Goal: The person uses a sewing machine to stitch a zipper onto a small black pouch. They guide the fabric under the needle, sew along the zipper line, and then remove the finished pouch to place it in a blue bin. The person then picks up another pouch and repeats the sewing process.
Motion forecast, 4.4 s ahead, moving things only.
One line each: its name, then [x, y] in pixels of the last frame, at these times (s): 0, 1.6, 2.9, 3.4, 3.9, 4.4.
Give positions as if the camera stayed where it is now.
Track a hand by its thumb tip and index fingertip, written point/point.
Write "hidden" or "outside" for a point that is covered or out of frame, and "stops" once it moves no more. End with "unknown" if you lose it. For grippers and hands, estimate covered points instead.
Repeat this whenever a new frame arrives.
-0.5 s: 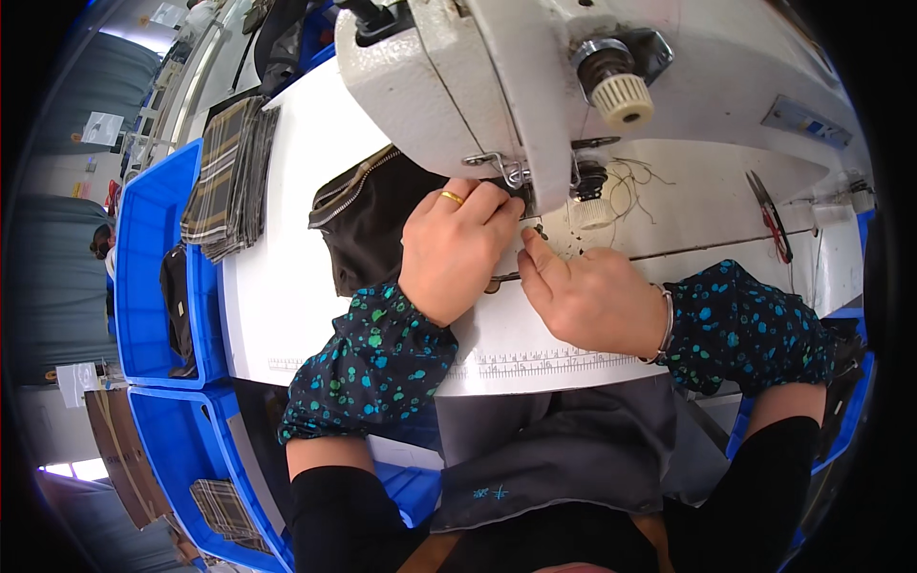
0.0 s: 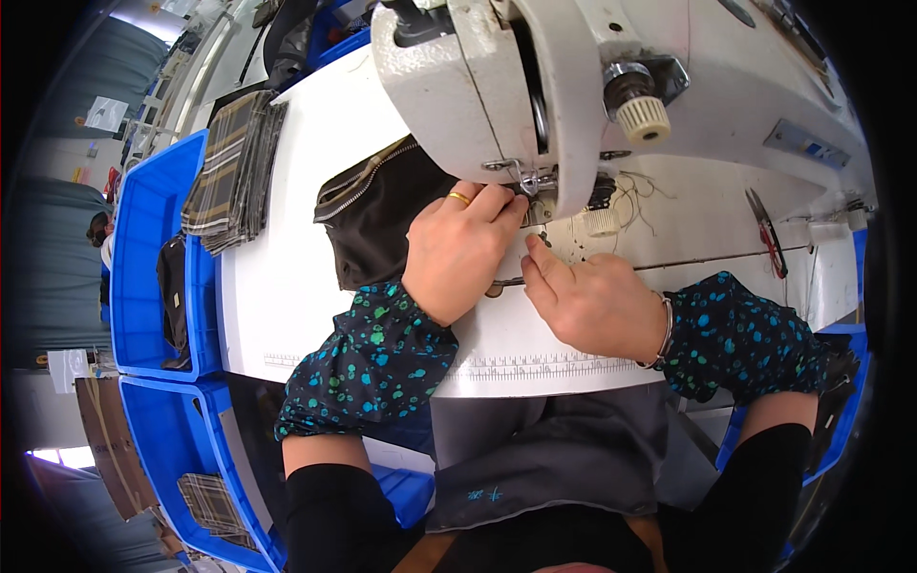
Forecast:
black zippered pouch with plaid panel: [390, 212] [478, 284] [460, 237] [457, 213] [462, 250] [461, 251]
left hand: [498, 226]/[520, 200] [479, 232]/[503, 201] [511, 286]/[530, 239] [507, 260]/[527, 223] [488, 335]/[509, 291] [513, 322]/[533, 284]
right hand: [550, 290]/[540, 262] [529, 317]/[535, 304] [550, 312]/[551, 278] [546, 293]/[544, 259] [543, 324]/[535, 292] [547, 357]/[547, 325]

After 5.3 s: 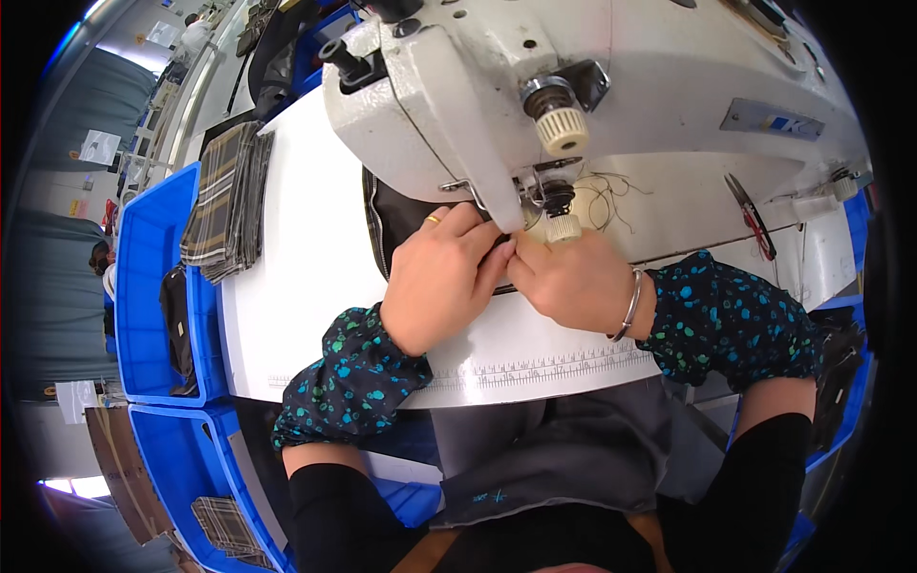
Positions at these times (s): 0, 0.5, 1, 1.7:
black zippered pouch with plaid panel: [413, 209] [424, 217] stops
left hand: [496, 256]/[493, 238] [459, 284]/[479, 249] [476, 294]/[497, 269] [478, 288]/[501, 261]
right hand: [526, 279]/[530, 268] [518, 289]/[503, 271] [536, 294]/[540, 289] [534, 282]/[540, 279]

